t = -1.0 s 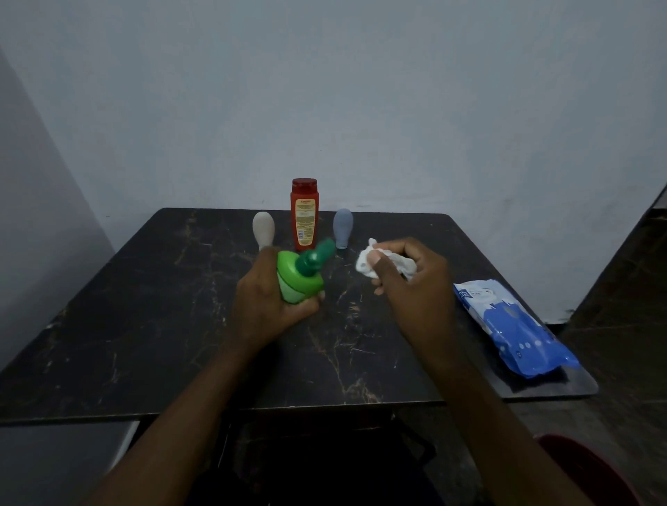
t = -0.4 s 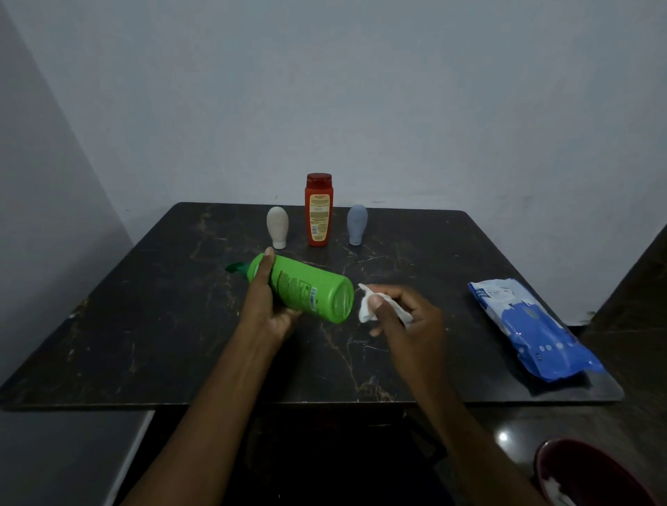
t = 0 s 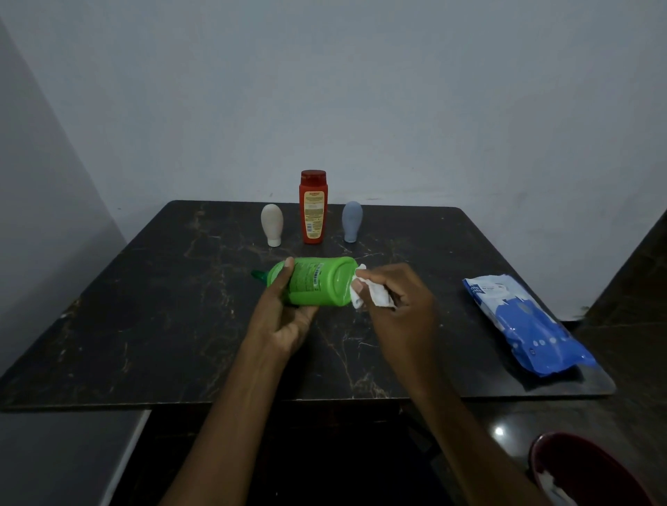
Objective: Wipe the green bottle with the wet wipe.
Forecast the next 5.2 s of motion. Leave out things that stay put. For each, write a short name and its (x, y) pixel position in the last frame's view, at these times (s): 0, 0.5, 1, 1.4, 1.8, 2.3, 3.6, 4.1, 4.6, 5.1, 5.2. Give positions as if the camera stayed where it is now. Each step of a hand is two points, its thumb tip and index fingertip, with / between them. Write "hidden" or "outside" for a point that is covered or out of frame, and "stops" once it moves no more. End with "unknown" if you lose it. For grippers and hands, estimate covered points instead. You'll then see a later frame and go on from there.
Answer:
green pump bottle: (312, 282) (313, 286) (312, 288) (310, 290) (312, 291) (313, 294) (315, 297) (313, 294) (303, 278) (308, 274) (321, 271)
white wet wipe: (370, 291) (372, 293) (357, 307) (354, 312) (364, 303) (371, 294) (369, 299) (374, 286) (377, 318) (366, 302) (375, 299)
left hand: (302, 263)/(309, 268) (315, 272)/(320, 276) (315, 274)/(321, 279) (314, 275)/(319, 281) (314, 278)/(320, 280) (315, 280)/(321, 281) (322, 281)/(327, 284) (318, 279)/(321, 281) (312, 271)/(304, 266) (338, 276)/(308, 262) (348, 276)/(317, 268)
right hand: (363, 290)/(358, 276) (408, 285)/(386, 273) (352, 300)/(353, 294) (350, 305)/(348, 303) (356, 294)/(359, 297) (364, 288)/(365, 290) (363, 286)/(353, 272) (366, 279)/(365, 272) (361, 313)/(357, 315) (363, 296)/(360, 297) (377, 290)/(370, 296)

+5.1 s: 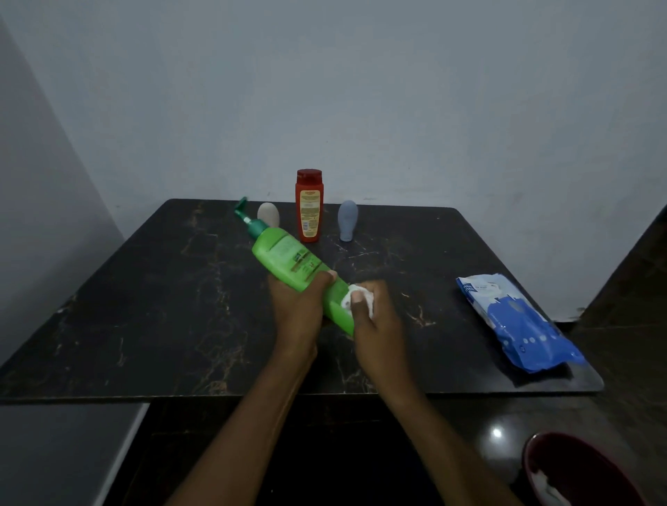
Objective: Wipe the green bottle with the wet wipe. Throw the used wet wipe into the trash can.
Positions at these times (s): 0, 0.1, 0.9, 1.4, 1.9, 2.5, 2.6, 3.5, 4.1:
green pump bottle: (301, 270) (313, 268) (375, 250) (389, 209) (389, 202) (385, 199) (387, 197) (418, 151) hidden
white wet wipe: (357, 298) (367, 296) (392, 258) (404, 240) (397, 230) (397, 224) (401, 219) (560, 179) outside
left hand: (330, 272)/(302, 258) (341, 273)/(310, 264) (374, 227)/(372, 205) (401, 192)/(387, 172) (401, 190)/(388, 169) (398, 187)/(383, 167) (400, 187)/(379, 165) (541, 177)/(546, 175) outside
right hand: (355, 292)/(352, 293) (369, 287)/(362, 292) (387, 280)/(365, 287) (401, 234)/(402, 237) (395, 225)/(396, 230) (394, 220)/(398, 225) (399, 215)/(401, 218) (569, 186)/(569, 175) outside

